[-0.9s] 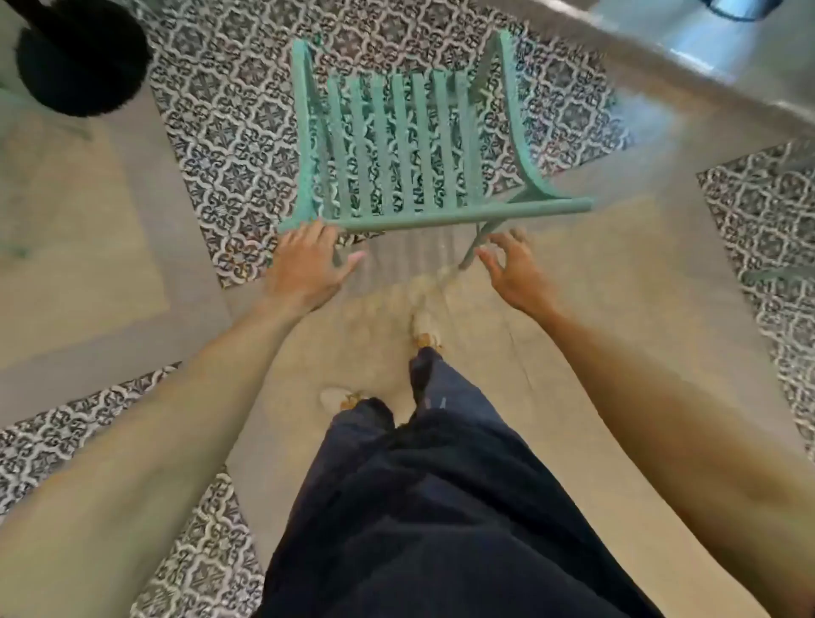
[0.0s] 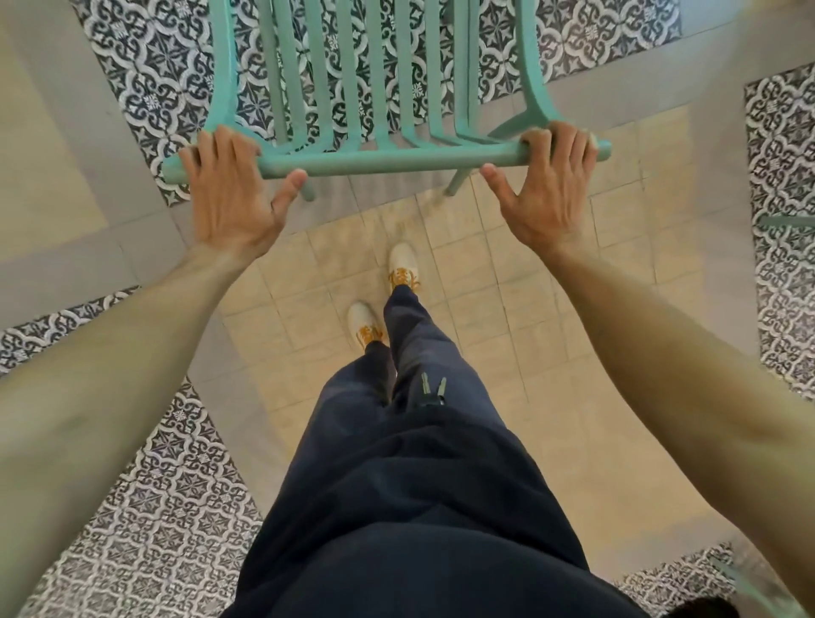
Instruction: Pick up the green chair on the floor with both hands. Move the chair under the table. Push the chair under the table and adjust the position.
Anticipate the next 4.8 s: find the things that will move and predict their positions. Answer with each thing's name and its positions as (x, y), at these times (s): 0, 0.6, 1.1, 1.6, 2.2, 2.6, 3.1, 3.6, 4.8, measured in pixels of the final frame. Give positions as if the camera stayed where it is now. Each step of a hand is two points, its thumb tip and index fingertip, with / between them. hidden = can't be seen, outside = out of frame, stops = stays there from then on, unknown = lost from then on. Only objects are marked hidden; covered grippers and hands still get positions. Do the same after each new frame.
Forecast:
green slatted armchair: (378, 89) (395, 49) outside outside outside outside outside outside outside
left hand: (292, 160)/(245, 158) (320, 142)/(266, 142) (346, 33)/(293, 50) outside outside outside outside outside outside
right hand: (492, 155)/(534, 147) (512, 113)/(555, 98) outside outside outside outside outside outside outside

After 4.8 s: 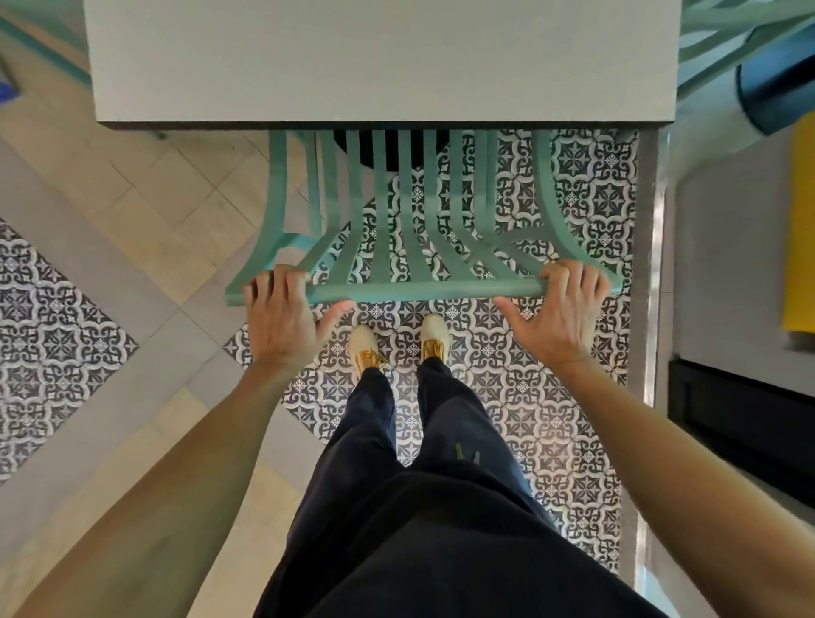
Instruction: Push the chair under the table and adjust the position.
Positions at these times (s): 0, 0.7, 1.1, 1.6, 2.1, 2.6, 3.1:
green slatted armchair: (410, 204) (392, 204) (391, 216) (394, 198) stops
left hand: (347, 295)/(297, 285) (325, 297)/(273, 281) (326, 321)/(276, 310) (332, 288)/(279, 277) (337, 289)/(283, 281) stops
right hand: (500, 290)/(549, 279) (471, 298)/(521, 286) (471, 320)/(521, 305) (477, 289)/(529, 279) stops

